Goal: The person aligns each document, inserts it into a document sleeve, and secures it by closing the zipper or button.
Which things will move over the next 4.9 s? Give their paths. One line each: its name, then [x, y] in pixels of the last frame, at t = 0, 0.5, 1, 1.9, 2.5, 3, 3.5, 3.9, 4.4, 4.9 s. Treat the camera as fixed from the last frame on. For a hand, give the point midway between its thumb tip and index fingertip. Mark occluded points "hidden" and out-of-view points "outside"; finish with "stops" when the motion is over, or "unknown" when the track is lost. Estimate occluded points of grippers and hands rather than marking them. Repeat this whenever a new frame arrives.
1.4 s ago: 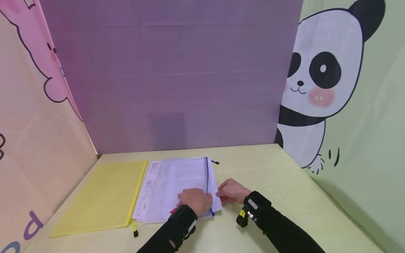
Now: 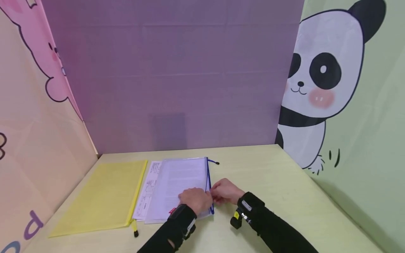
clear document sleeve with blue zipper: [180, 187] [180, 188] [183, 187] [200, 188] [204, 188] stops
white printed text document: [185, 185] [183, 185] [184, 186] [202, 187] [205, 187] stops
left hand: [205, 196] [205, 197] [207, 201] [212, 207] stops
right hand: [210, 195] [207, 195] [221, 189] [246, 179] [256, 181] [255, 181] [254, 183] [253, 184] [249, 187] [250, 187]

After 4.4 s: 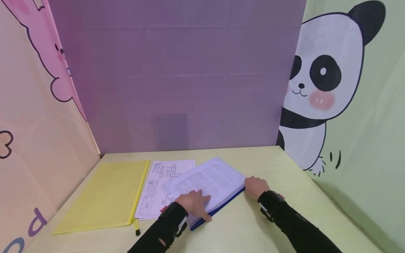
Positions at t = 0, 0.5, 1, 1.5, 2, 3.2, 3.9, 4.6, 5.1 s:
right hand: [250, 187] [251, 188] [247, 191] [246, 192] [245, 192] [236, 198] [236, 196] [229, 202] [231, 200]

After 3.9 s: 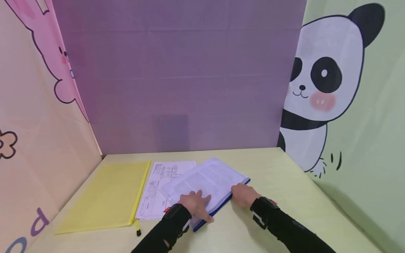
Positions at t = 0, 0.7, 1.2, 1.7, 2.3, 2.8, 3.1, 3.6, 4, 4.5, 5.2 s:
right hand: [236, 197] [230, 204] [232, 201] [233, 192] [230, 186] [230, 188] [231, 192] [232, 195] [232, 195] [232, 199] [233, 201]

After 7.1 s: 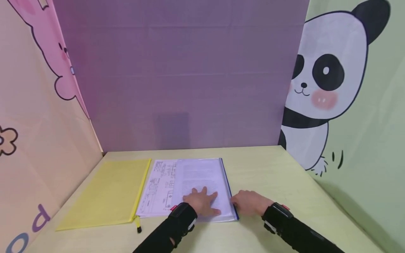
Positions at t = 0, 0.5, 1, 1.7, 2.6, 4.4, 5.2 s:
left hand: [219, 203] [219, 202] [219, 202] [219, 202] [220, 202] [103, 190] [91, 202]
right hand: [236, 209] [238, 211] [239, 212] [242, 219] [225, 194] [207, 196] [207, 196]

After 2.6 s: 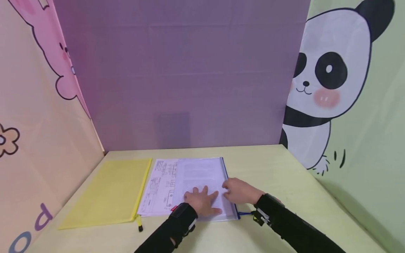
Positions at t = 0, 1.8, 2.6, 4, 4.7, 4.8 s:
clear document sleeve with blue zipper: [202, 188] [201, 188] [202, 188] [248, 182] stops
white printed text document: [203, 186] [202, 187] [203, 187] [249, 181] stops
yellow zippered document sleeve: [111, 192] [114, 192] [114, 191] hidden [116, 162] [122, 152]
left hand: [221, 202] [104, 190] [93, 201] unknown
right hand: [226, 194] [208, 196] [208, 196] [257, 189] [252, 187] [245, 184]

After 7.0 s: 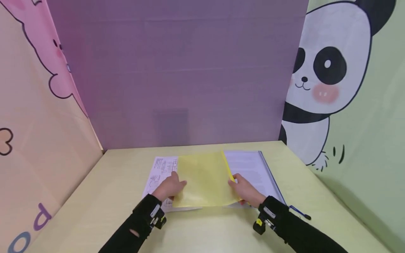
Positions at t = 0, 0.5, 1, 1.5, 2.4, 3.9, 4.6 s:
left hand: [181, 178] [181, 192] [183, 194] [210, 209] stops
right hand: [230, 181] [232, 202] [239, 211] [229, 220] [213, 226] [223, 212] [227, 205]

